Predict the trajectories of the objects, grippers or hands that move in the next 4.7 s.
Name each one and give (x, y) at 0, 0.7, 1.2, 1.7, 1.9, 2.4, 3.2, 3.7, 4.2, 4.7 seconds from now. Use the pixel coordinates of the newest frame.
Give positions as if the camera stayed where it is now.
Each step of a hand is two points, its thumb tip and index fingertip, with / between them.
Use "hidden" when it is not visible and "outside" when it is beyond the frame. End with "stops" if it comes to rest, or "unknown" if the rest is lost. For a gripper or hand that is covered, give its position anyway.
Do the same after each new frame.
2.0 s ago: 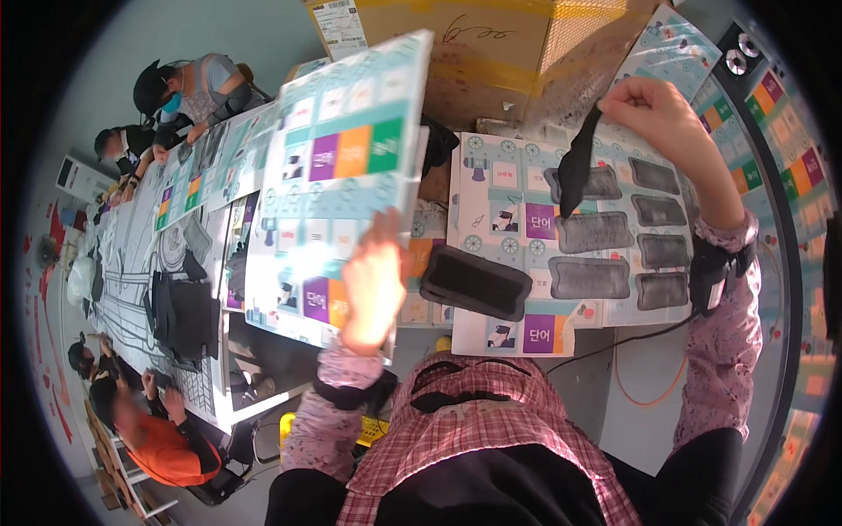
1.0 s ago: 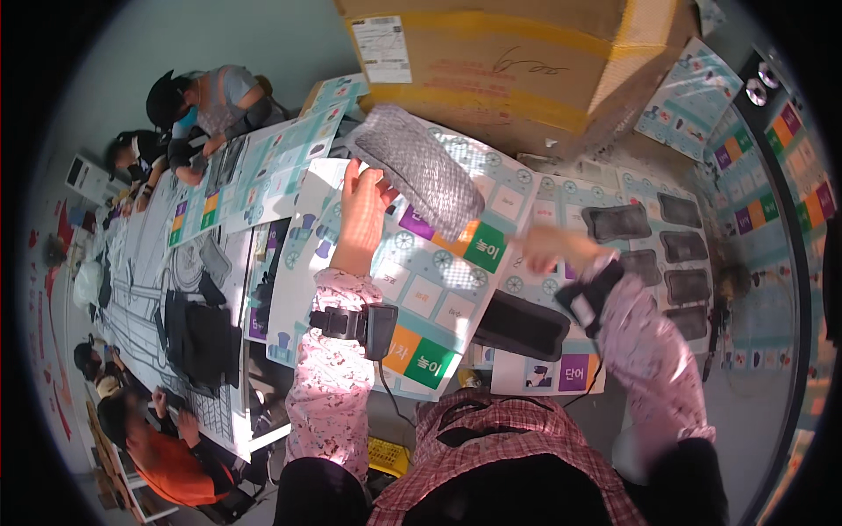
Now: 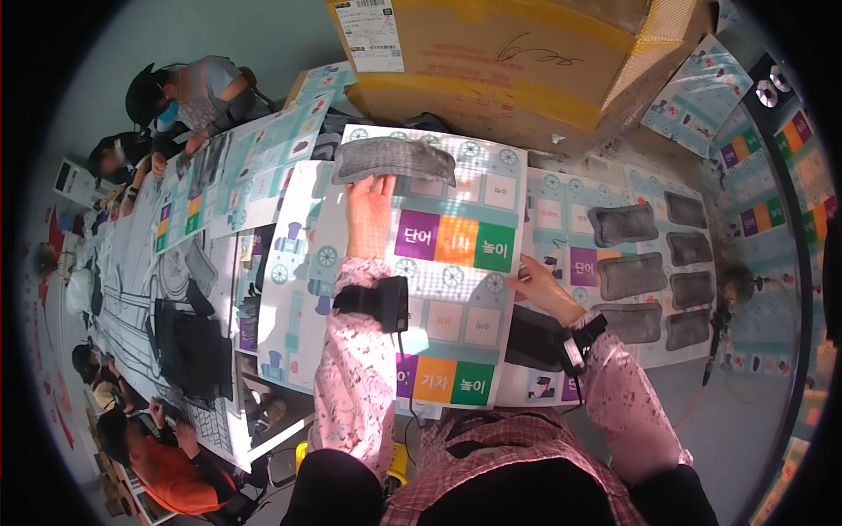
gray rectangular fabric pad: (395, 160) (350, 162) (378, 167) (391, 171) stops
gray rectangular fabric pad: (628, 322) (628, 322) (628, 322) (631, 323) (632, 322) (636, 325) (633, 322) (644, 323) (598, 306) (383, 227)
left hand: (370, 174)/(362, 174) (325, 187)/(297, 185) (340, 180)/(327, 150) (534, 293)/(530, 284) (575, 348)/(574, 349) (570, 338)/(562, 341) (585, 335)/(576, 341) (605, 332)/(597, 338) (531, 321)/(525, 305) (318, 229)/(314, 218)
right hand: (510, 278)/(512, 260) (522, 298)/(526, 287) (603, 362)/(607, 360) (590, 350)/(591, 343) (589, 345)/(593, 342) (608, 362)/(611, 358) (596, 347)/(598, 344) (624, 358)/(606, 364) (664, 304)/(629, 296) (476, 236)/(461, 234)

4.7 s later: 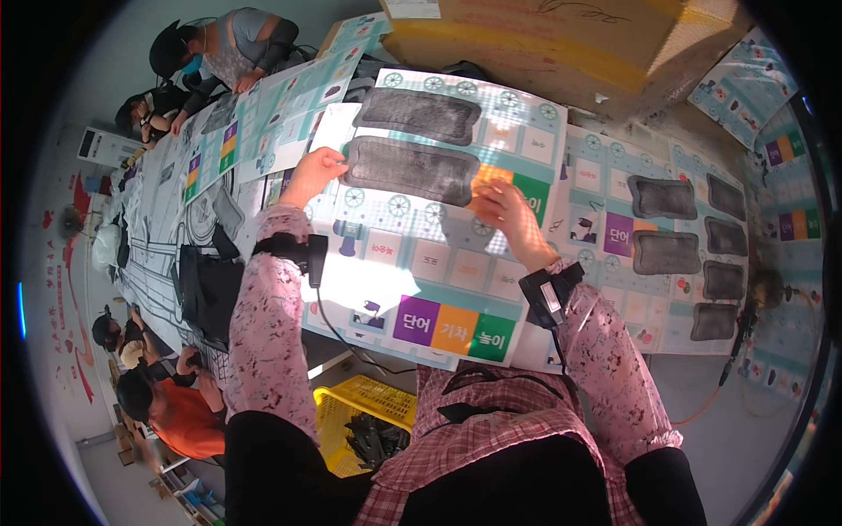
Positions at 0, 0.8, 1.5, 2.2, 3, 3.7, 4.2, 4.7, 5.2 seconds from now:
gray rectangular fabric pad: (412, 170) (388, 172) (408, 171) stops
left hand: (346, 171)/(343, 161) (325, 172)/(318, 161) (431, 172)/(433, 160) (616, 265)/(613, 264) (635, 229)/(638, 225) (636, 220)/(636, 211) (634, 266)/(632, 251) (612, 279)/(608, 260) (593, 295)/(592, 275)
right hand: (509, 186)/(494, 183) (633, 277)/(638, 280) (627, 274)/(635, 268) (644, 271)/(648, 269) (689, 235)/(686, 231) (685, 232)/(686, 230) (702, 234)/(702, 232) (694, 239)/(695, 237) (689, 239)/(690, 237)

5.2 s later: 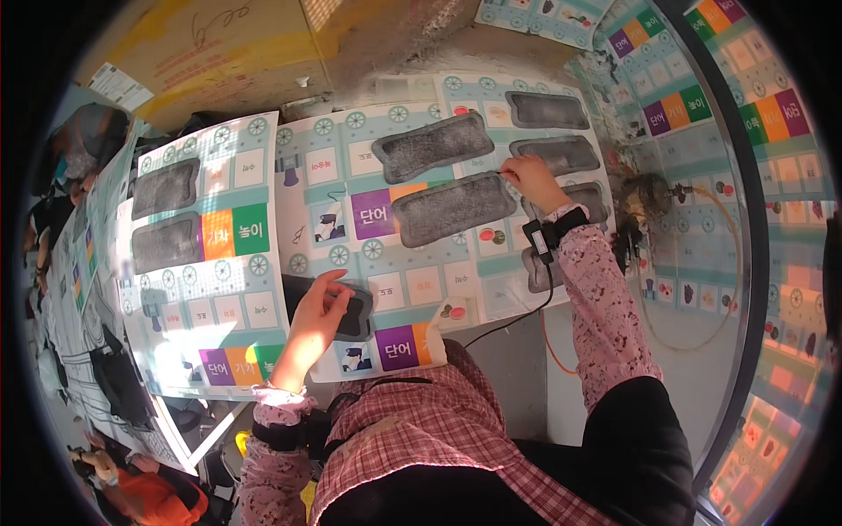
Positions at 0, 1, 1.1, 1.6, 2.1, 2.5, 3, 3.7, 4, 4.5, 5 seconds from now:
gray rectangular fabric pad: (454, 209) (472, 212) (372, 236) (153, 312) (174, 304) stops
gray rectangular fabric pad: (433, 146) (433, 146) (433, 146) (433, 146) (433, 146) (433, 146) (433, 146) (439, 153) (367, 184) (213, 395) (206, 343)
left hand: (345, 298)/(344, 274) (388, 272)/(430, 287) (335, 264)/(419, 274) (120, 326)/(133, 297) (148, 316)/(132, 310) (191, 315)/(171, 292) (321, 207)/(331, 201) (405, 157)/(411, 161) (362, 226)/(371, 223) (173, 371)/(181, 360) (159, 326)/(153, 315)
right hand: (503, 176)/(504, 173) (501, 164)/(498, 168) (429, 174)/(423, 182) (192, 280)/(196, 284) (231, 268)/(237, 268) (241, 253)/(246, 246) (429, 187)/(433, 186) (487, 192)/(446, 197) (511, 176)/(459, 167) (309, 279)/(283, 288) (253, 348)/(256, 344)

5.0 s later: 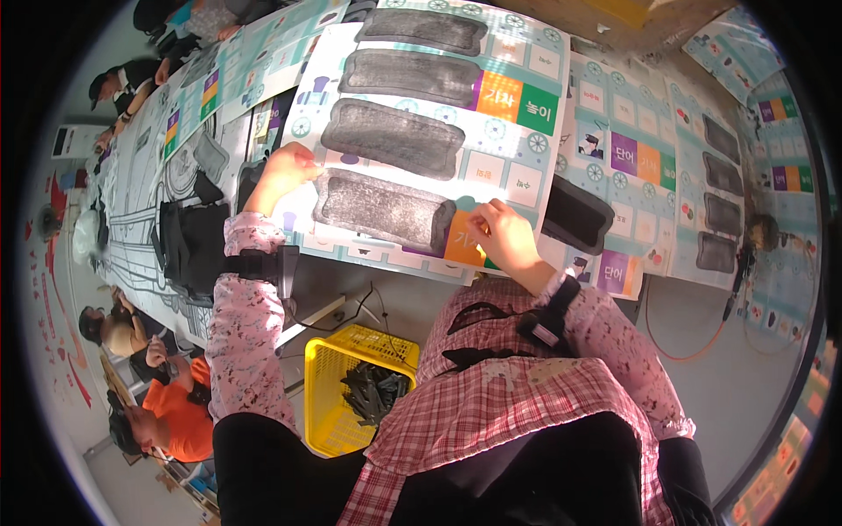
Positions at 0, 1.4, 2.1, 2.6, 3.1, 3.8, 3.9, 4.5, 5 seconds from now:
gray rectangular fabric pad: (384, 210) (378, 205) (407, 198) stops
gray rectangular fabric pad: (717, 252) (717, 252) (717, 252) (717, 252) (714, 254) (705, 253) (703, 253) (709, 255) (738, 281)
left hand: (319, 173)/(310, 160) (291, 150)/(294, 145) (539, 213)/(540, 211) (692, 232)/(692, 229) (686, 231)/(688, 228) (679, 224)/(677, 222) (679, 226)/(676, 223) (686, 232)/(686, 228) (739, 268)/(732, 264)
right hand: (473, 227)/(478, 223) (462, 203)/(469, 208) (583, 201)/(586, 194) (708, 247)/(708, 238) (703, 235)/(702, 233) (716, 288)/(719, 275) (724, 275)/(727, 261) (715, 286)/(701, 284) (737, 296)/(723, 276)

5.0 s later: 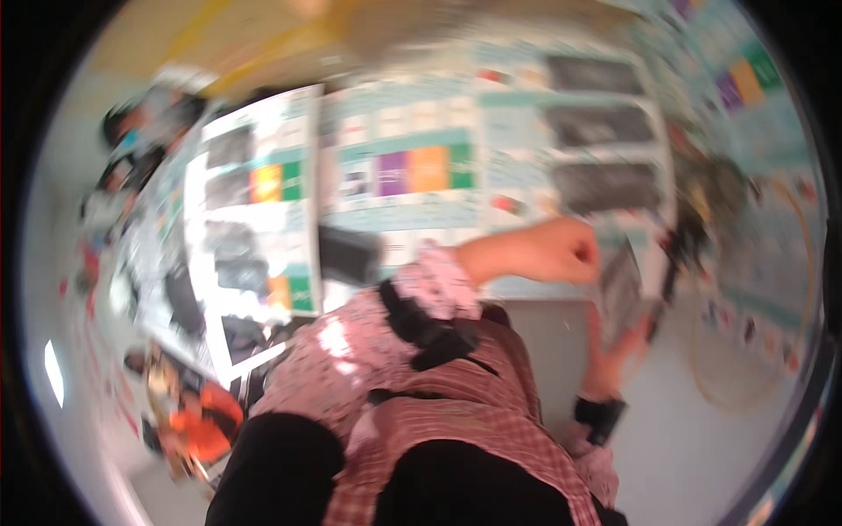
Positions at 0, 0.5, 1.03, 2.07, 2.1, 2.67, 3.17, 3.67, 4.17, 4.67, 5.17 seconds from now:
gray rectangular fabric pad: (618, 292) (326, 152) (287, 131) (252, 146) (247, 149) (282, 135) stops
gray rectangular fabric pad: (605, 185) (605, 185) (605, 185) (596, 184) (591, 182) (603, 187) (605, 197) (272, 254) (292, 236) (303, 238) (295, 253)
left hand: (587, 276)/(581, 270) (279, 212)/(273, 197) (259, 170)/(255, 159) (229, 187)/(239, 172) (230, 185)/(242, 169) (224, 177)/(234, 165) (401, 231)/(432, 219) (252, 276)/(274, 267) (311, 302)/(294, 277) (306, 298)/(290, 278) (284, 285)/(272, 284)
right hand: (650, 308)/(621, 279) (401, 94)/(361, 111) (437, 168)/(442, 160) (566, 173)/(562, 170) (568, 175)/(563, 171) (559, 165)/(562, 163) (602, 177)/(605, 171) (283, 182)/(295, 184) (323, 183)/(333, 187) (337, 179)/(351, 179) (324, 187)/(332, 190)

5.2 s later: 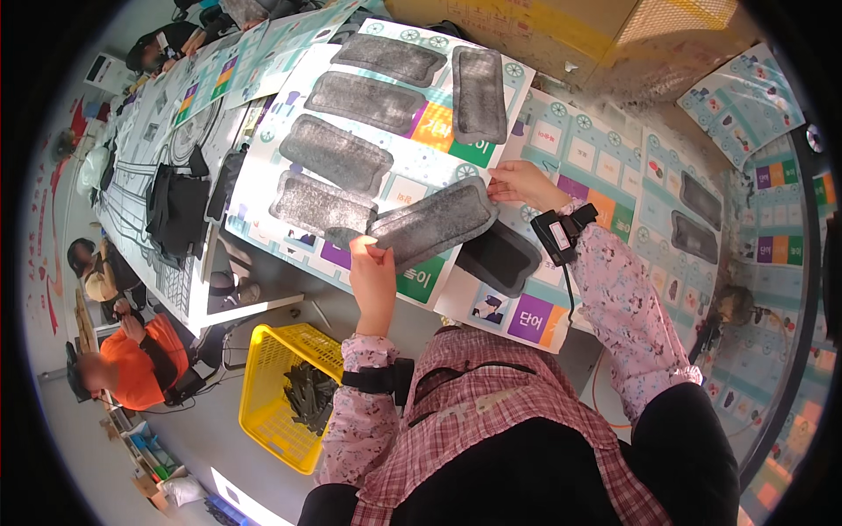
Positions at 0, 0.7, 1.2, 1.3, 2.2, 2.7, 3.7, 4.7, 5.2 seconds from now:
printed sheet with purple, orange and green word blocks: (388, 158) (381, 161) (382, 155) (382, 157) (382, 164) (306, 133) (205, 116) (189, 104) (189, 104)
gray rectangular fabric pad: (389, 59) (389, 59) (389, 59) (389, 59) (389, 53) (298, 18) (221, 43) hidden hidden
gray rectangular fabric pad: (366, 103) (366, 103) (366, 103) (366, 103) (358, 97) (272, 70) (204, 96) hidden hidden
gray rectangular fabric pad: (335, 154) (335, 154) (335, 154) (335, 154) (325, 147) (249, 131) (199, 118) hidden hidden
gray rectangular fabric pad: (322, 209) (322, 209) (322, 209) (322, 209) (314, 206) (244, 196) (192, 146) hidden hidden
gray rectangular fabric pad: (479, 95) (479, 95) (479, 95) (479, 95) (478, 73) (393, 9) (237, 76) (218, 72) (201, 69)
gray rectangular fabric pad: (433, 222) (448, 224) (443, 204) (441, 205) (448, 179) (375, 135) (234, 118) hidden hidden
printed sheet with fruit train pictures: hidden hidden hidden hidden hidden (411, 191) (328, 148) (350, 150) (358, 158)
teal printed train sheet: (279, 55) (279, 55) (279, 55) (279, 55) (279, 55) (279, 55) (279, 55) (263, 34) (223, 84)
left hand: (390, 252)/(375, 243) (354, 273)/(334, 270) (389, 276)/(389, 261) (388, 276)/(385, 260) (382, 281)/(372, 257) (319, 264)/(307, 236) (213, 172)/(219, 162) (257, 59)/(260, 55) (208, 135)/(214, 119)
right hand: (491, 172)/(491, 178) (488, 175)/(485, 173) (505, 185)/(485, 159) (506, 186)/(485, 162) (509, 121)/(509, 128) (569, 143)/(562, 141) (438, 206)/(439, 211) (441, 214)/(446, 216) (474, 192)/(487, 180)

